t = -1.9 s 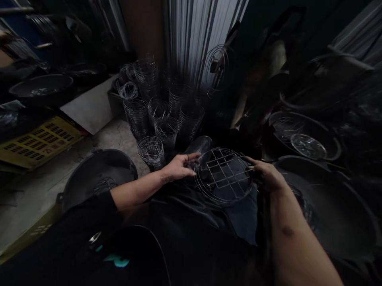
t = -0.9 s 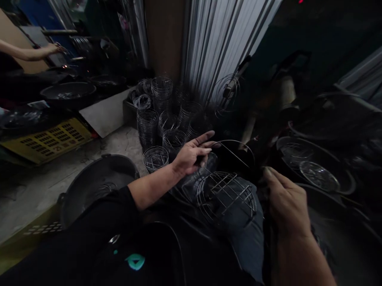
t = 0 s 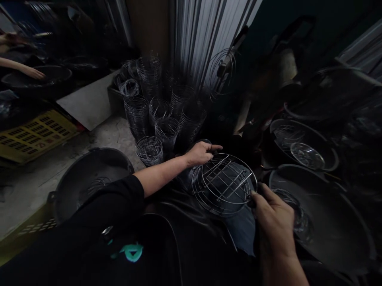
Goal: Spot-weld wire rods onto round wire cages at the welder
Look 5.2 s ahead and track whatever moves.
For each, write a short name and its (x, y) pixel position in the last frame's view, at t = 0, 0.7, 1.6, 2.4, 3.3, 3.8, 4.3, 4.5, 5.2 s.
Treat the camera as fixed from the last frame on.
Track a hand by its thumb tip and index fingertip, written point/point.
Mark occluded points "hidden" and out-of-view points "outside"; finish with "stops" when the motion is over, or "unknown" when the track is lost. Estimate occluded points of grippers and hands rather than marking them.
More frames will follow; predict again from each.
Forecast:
round wire cage: (222, 189) (221, 187) (223, 167) (223, 182) (221, 181) (225, 176) (210, 150) (212, 153) (228, 155)
handful of short wire rods: hidden hidden hidden outside (312, 284) (328, 280) (215, 205) (229, 195) (259, 199)
left hand: (211, 157)/(223, 148) (210, 161)/(216, 153) (220, 164)/(223, 141) (227, 176)/(227, 156) (221, 176)/(225, 156) (221, 170)/(222, 150) (207, 148)/(200, 129) (208, 150)/(204, 130) (226, 156)/(221, 131)
right hand: (250, 189)/(253, 182) (239, 195)/(251, 190) (252, 201)/(259, 189) (284, 274)/(288, 278) unknown

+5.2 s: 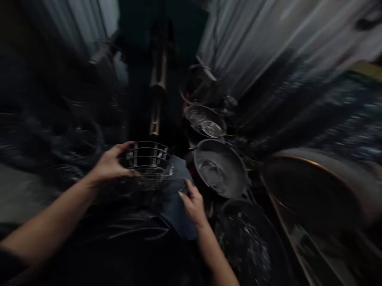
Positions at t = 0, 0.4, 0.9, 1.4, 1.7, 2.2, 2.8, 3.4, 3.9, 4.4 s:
round wire cage: (148, 164) (153, 162) (150, 160) (151, 150) (153, 142) (152, 136) (153, 134) (154, 130) (152, 136) (141, 175)
handful of short wire rods: (183, 191) (159, 177) (151, 166) (152, 159) (151, 150) (152, 142) (157, 143) (161, 143) (153, 159) (143, 181)
left hand: (140, 171)/(132, 143) (146, 175)/(141, 144) (145, 172)/(145, 143) (149, 162)/(144, 135) (149, 154)/(144, 127) (149, 147)/(145, 122) (150, 141)/(146, 118) (151, 137)/(144, 112) (143, 149)/(133, 130) (139, 189)/(137, 156)
right hand: (180, 193)/(183, 180) (158, 180)/(154, 177) (152, 168)/(147, 166) (154, 160)/(151, 158) (154, 149)/(151, 147) (153, 141)/(152, 139) (154, 135)/(152, 135) (160, 143)/(164, 138) (147, 173)/(145, 162) (140, 181)/(143, 185)

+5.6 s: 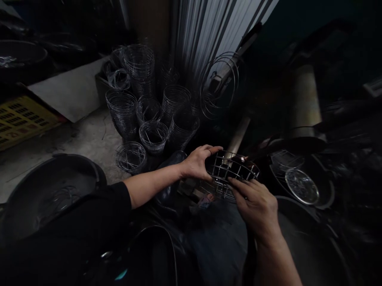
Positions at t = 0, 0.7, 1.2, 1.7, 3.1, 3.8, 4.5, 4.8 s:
round wire cage: (232, 175) (234, 169) (234, 164) (232, 159) (233, 175) (235, 165) (234, 161) (222, 179)
left hand: (216, 183)/(224, 149) (216, 177)/(227, 146) (221, 168)/(227, 138) (219, 166)/(220, 130) (218, 183)/(228, 149) (227, 168)/(233, 139) (215, 168)/(210, 141) (209, 186)/(211, 148)
right hand: (233, 184)/(228, 180) (234, 179)/(230, 175) (239, 167)/(237, 162) (235, 191)/(234, 183) (233, 187)/(225, 180) (242, 171)/(238, 165) (217, 216)/(216, 197) (210, 225)/(203, 212)

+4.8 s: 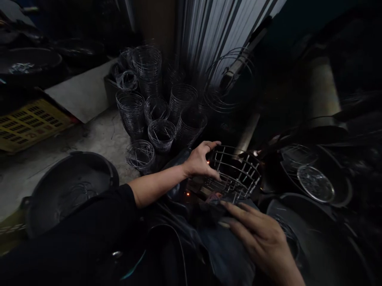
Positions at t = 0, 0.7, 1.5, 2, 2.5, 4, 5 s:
round wire cage: (234, 173) (245, 176) (245, 171) (251, 166) (249, 164) (229, 177) (248, 162)
handful of short wire rods: hidden (235, 188) (236, 186) (242, 178) hidden (220, 199) hidden
left hand: (221, 179)/(221, 143) (230, 185)/(235, 148) (234, 183)/(238, 147) (237, 177)/(241, 143) (240, 170)/(242, 138) (216, 190)/(223, 152) (236, 172)/(238, 139)
right hand: (226, 213)/(218, 203) (239, 187)/(231, 180) (241, 183)/(234, 178) (248, 179)/(240, 172) (252, 172)/(243, 166) (228, 200)/(221, 196) (247, 172)/(241, 167)

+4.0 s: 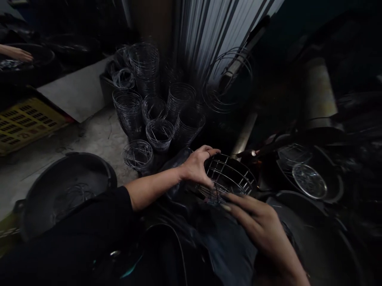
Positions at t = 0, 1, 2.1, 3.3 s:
round wire cage: (229, 177) (247, 162) (242, 155) (242, 175)
handful of short wire rods: (220, 199) hidden hidden (234, 187)
left hand: (215, 190)/(222, 152) (235, 172)/(237, 139) (223, 162)/(219, 137) (233, 183)/(236, 150)
right hand: (228, 200)/(220, 196) (246, 172)/(240, 167) (230, 209)/(229, 196) (238, 188)/(234, 183)

